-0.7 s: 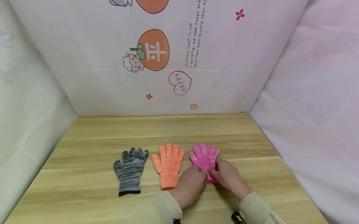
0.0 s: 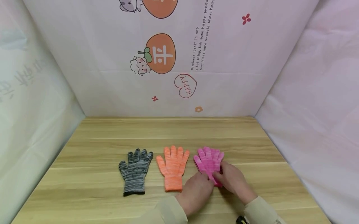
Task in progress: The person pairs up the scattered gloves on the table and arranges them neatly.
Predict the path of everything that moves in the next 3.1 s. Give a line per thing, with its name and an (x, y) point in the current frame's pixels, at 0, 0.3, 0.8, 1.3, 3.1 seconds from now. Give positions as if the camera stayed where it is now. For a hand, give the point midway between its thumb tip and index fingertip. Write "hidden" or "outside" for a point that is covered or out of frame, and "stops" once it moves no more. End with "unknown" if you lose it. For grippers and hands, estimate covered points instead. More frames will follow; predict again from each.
left hand: (212, 187) (211, 190) (213, 191) (213, 193) (186, 149)
right hand: (220, 173) (220, 172) (219, 159) (202, 165) (206, 153)

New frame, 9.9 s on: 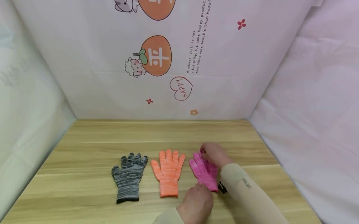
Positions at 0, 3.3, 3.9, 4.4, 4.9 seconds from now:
left hand: (162, 156) (212, 196) stops
right hand: (205, 154) (212, 154) (219, 154) (218, 158) (217, 155)

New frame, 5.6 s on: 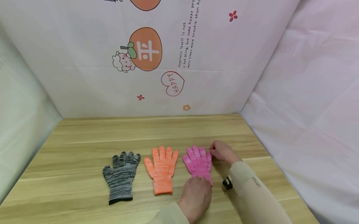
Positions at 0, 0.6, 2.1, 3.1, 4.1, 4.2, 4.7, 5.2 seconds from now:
right hand: (214, 151) (206, 154) (200, 154) (189, 158) stops

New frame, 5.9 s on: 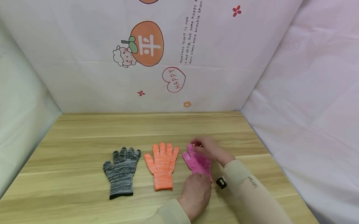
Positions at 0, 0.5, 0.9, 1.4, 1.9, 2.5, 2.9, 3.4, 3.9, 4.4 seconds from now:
right hand: (196, 146) (211, 147) (211, 149) (214, 149) (206, 146) stops

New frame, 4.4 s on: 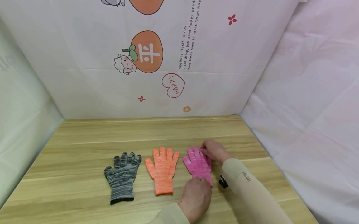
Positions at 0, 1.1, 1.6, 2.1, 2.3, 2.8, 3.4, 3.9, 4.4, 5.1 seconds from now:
right hand: (205, 151) (205, 149) (205, 147) (204, 154) (204, 154) (211, 151) (210, 154) (200, 153) (198, 153) (192, 157)

